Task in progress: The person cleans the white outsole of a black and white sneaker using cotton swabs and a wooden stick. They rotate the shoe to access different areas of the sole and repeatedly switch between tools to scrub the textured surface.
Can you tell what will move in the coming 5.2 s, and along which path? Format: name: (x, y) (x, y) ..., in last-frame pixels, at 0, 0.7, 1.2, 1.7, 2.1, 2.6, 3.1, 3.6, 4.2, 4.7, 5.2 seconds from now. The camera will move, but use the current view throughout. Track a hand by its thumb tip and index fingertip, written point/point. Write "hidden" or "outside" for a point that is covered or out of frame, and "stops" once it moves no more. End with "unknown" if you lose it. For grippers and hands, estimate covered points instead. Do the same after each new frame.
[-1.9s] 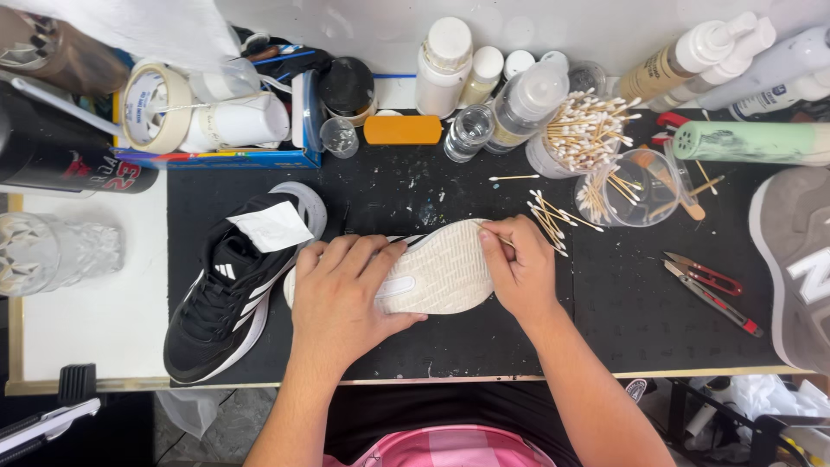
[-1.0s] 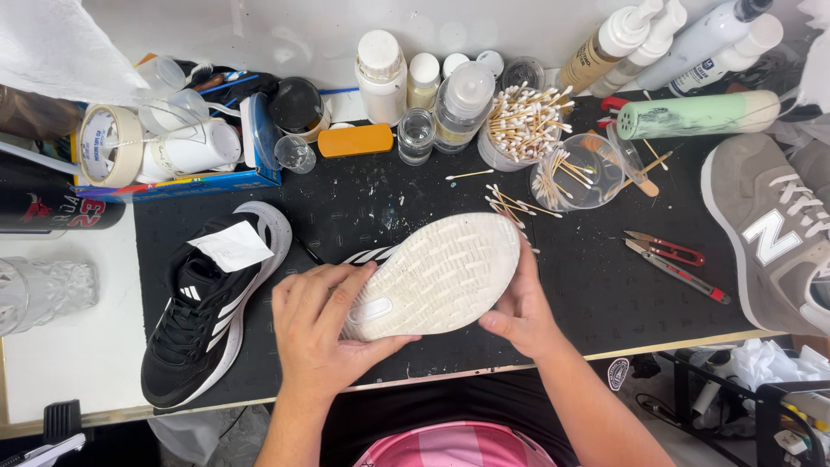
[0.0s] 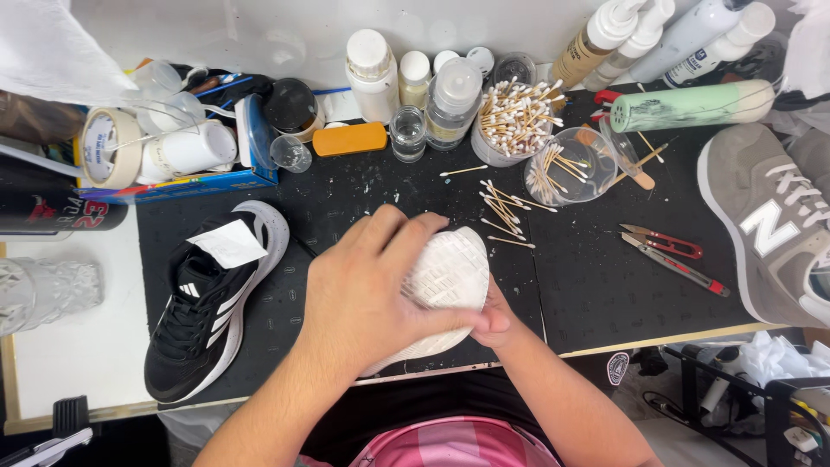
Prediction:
black sneaker with white stripes and sole: (415, 296) (473, 315) (473, 323) (420, 342) (369, 348) (395, 353) (392, 358) (394, 358) (399, 359) (390, 358) (397, 360)
cotton swab: hidden hidden hidden hidden hidden hidden (434, 144) (416, 117) (427, 125) (430, 185) (453, 262)
left hand: (481, 323)/(437, 220) (445, 279)/(429, 220) (420, 248)/(434, 233) (411, 285)/(407, 237) (365, 238)/(376, 238) (366, 276)/(399, 239) (351, 290)/(399, 246) (350, 287)/(398, 243) (356, 290)/(407, 240) (351, 285)/(401, 237) (419, 323)/(421, 263)
right hand: (485, 307)/(435, 247) (461, 262)/(441, 246) (464, 266)/(432, 251) (427, 251)/(405, 247) (510, 204)/(507, 192) (497, 210)/(506, 205) (445, 156)/(444, 143) (421, 116)/(418, 98) (414, 127)/(414, 124) (443, 187)/(445, 176) (461, 263)/(461, 259)

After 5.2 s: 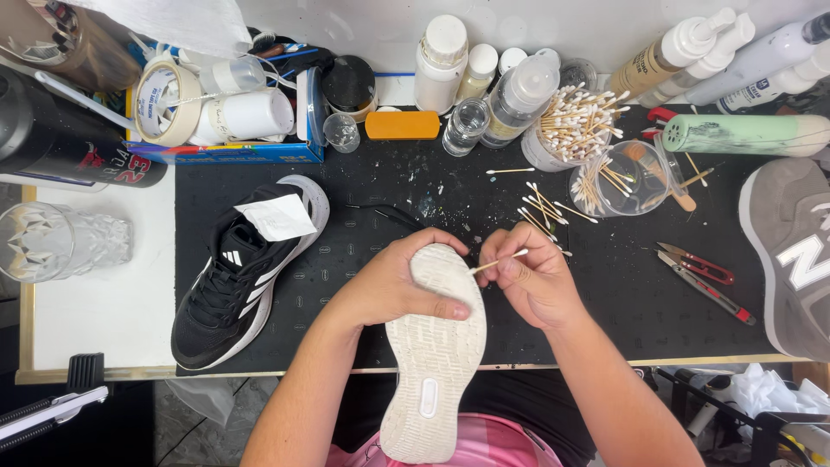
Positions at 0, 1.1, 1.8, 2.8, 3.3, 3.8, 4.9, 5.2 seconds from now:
black sneaker with white stripes and sole: (433, 353) (416, 362) (417, 363) (421, 364) (424, 363) (424, 363) (425, 343) (427, 342)
cotton swab: (498, 261) (491, 290) (494, 296) (493, 289) (495, 289) (502, 309) (486, 291) (481, 297)
left hand: (461, 318)/(463, 258) (452, 332)/(461, 276) (450, 333)/(458, 276) (457, 337)/(461, 277) (463, 336)/(467, 276) (457, 336)/(463, 275) (438, 258)/(418, 229) (435, 253)/(413, 226)
right hand: (507, 263)/(506, 259) (480, 297)/(482, 293) (481, 302)/(492, 303) (479, 295)/(491, 297) (477, 298)/(492, 298) (485, 318)/(503, 319) (479, 300)/(481, 290) (473, 309)/(477, 299)

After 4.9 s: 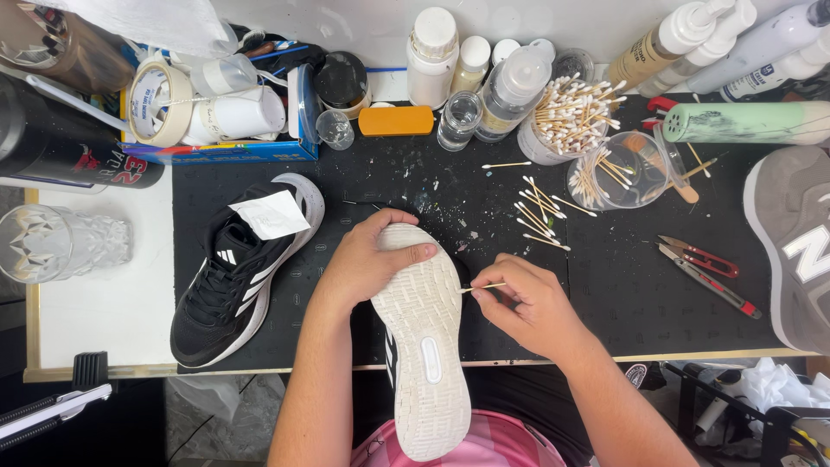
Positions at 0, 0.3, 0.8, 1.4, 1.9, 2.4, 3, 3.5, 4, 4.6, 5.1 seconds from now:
black sneaker with white stripes and sole: (423, 340) (425, 339) (421, 341) (422, 338) (426, 304) (425, 301) (425, 301) (437, 297) (471, 270) (481, 264) (498, 258)
cotton swab: (484, 287) (479, 293) (485, 289) (441, 297) (478, 270) (439, 298) (470, 277) hidden hidden hidden hidden
left hand: (435, 255)/(416, 226) (432, 250)/(411, 223) (393, 250)/(372, 217) (385, 258)/(388, 220) (409, 215)/(415, 184) (404, 304)/(391, 248) (405, 295)/(396, 244) (450, 313)/(396, 230) (433, 328)/(420, 250) (375, 338)/(378, 348) (311, 324)/(318, 360)
right hand: (477, 296)/(478, 286) (470, 305)/(474, 295) (480, 295)/(481, 288) (434, 305)/(436, 296) (464, 275)/(466, 272) (448, 305)/(447, 296) (474, 287)/(472, 278) (481, 296)/(492, 247) (526, 244)/(438, 242) (533, 257)/(450, 230) (548, 258)/(473, 218)

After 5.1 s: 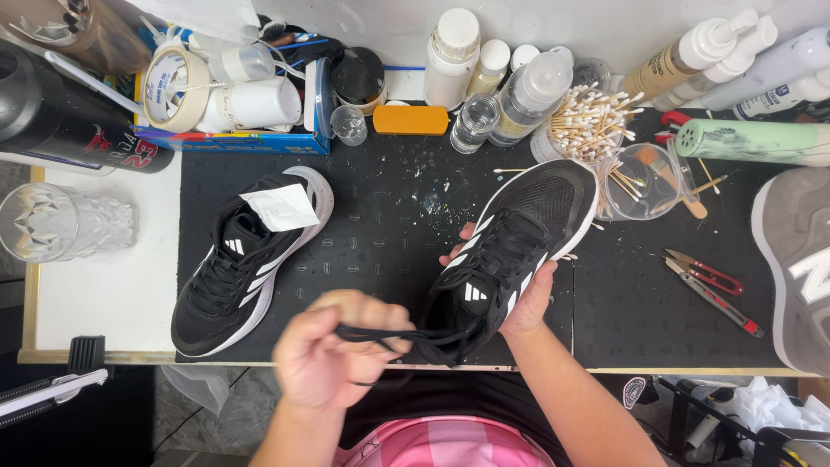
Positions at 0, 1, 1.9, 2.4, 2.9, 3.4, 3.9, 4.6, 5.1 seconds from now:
black sneaker with white stripes and sole: (512, 259) (493, 246) (423, 282) (423, 283) (425, 286) (428, 293) (427, 306) (427, 305) (420, 301)
left hand: (324, 313)/(328, 350) (417, 320)/(430, 302) (373, 266)/(356, 264) (341, 266)/(337, 251) (327, 273)/(329, 257) (349, 319)/(344, 295) (347, 327)/(336, 306) (384, 339)/(349, 269) (404, 339)/(372, 242)
right hand: (561, 263)/(486, 219) (508, 256)/(477, 229) (480, 293)/(533, 204) (482, 289)/(528, 208) (486, 290)/(527, 208) (494, 291)/(521, 202) (500, 285)/(513, 207) (500, 288)/(513, 200) (499, 283)/(506, 203)

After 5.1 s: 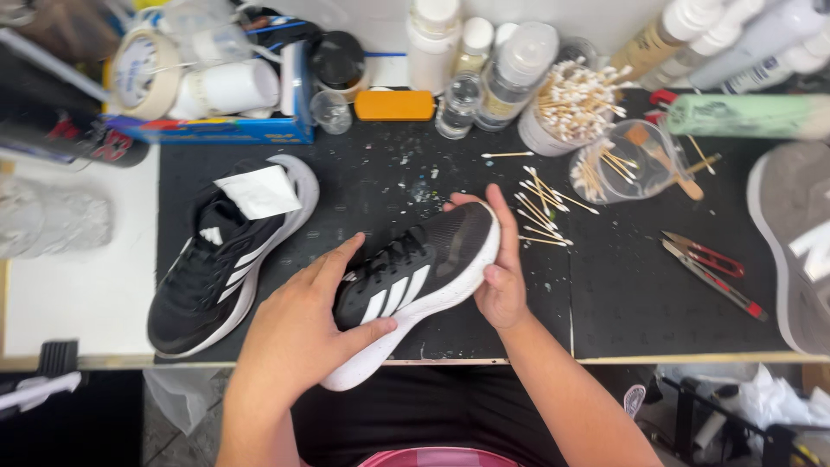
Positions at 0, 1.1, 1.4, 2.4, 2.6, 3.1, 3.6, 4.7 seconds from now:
black sneaker with white stripes and sole: (409, 288) (71, 320) (177, 280) (214, 265) stops
black sneaker with white stripes and sole: (228, 257) (274, 259) (373, 272) (380, 273) (376, 271) (381, 265) stops
white paper tag: (259, 192) (333, 193) (472, 270) (483, 252) (464, 244) (449, 236) hidden hidden
left hand: (393, 326)/(357, 230) (99, 390)/outside (182, 339)/(98, 292) (444, 259)/(447, 241) (436, 258)/(436, 256) (430, 261)/(438, 240) (438, 243)/(434, 238) (424, 299)/(424, 259)
right hand: (488, 265)/(492, 187) (323, 243)/(301, 213) (410, 266)/(423, 245) (471, 286)/(489, 220) (475, 279)/(500, 234) (461, 276)/(476, 221) (458, 273)/(475, 214) (463, 260)/(484, 211)

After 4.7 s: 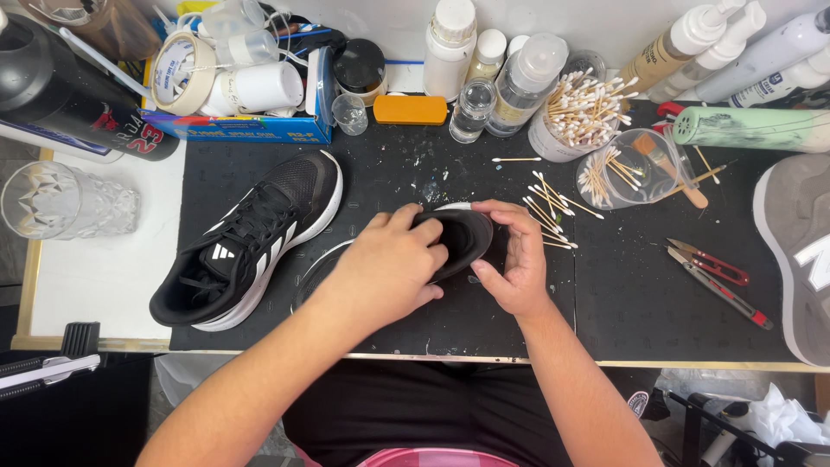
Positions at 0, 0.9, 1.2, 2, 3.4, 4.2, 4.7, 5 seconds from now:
black sneaker with white stripes and sole: (253, 244) (253, 244) (253, 244) (253, 244) (277, 227) (260, 241) stops
black sneaker with white stripes and sole: (393, 262) (398, 264) (403, 252) (371, 241) (416, 264) (421, 246) stops
thin wooden stick: (704, 176) (704, 176) (704, 176) (704, 176) (704, 176) (710, 187) (748, 187) (714, 256)
left hand: (434, 297)/(435, 259) (345, 216)/(373, 242) (289, 223)/(369, 227) (364, 262)/(328, 200) (310, 245)/(264, 175) (446, 291)/(471, 196) (455, 295)/(461, 182) (461, 293)/(459, 182)
right hand: (473, 262)/(494, 216) (496, 250)/(502, 210) (507, 228)/(514, 207) (502, 254)/(479, 235) (521, 214)/(507, 204) (748, 197)/(740, 182) (765, 195)/(771, 189) (651, 235)/(671, 235)

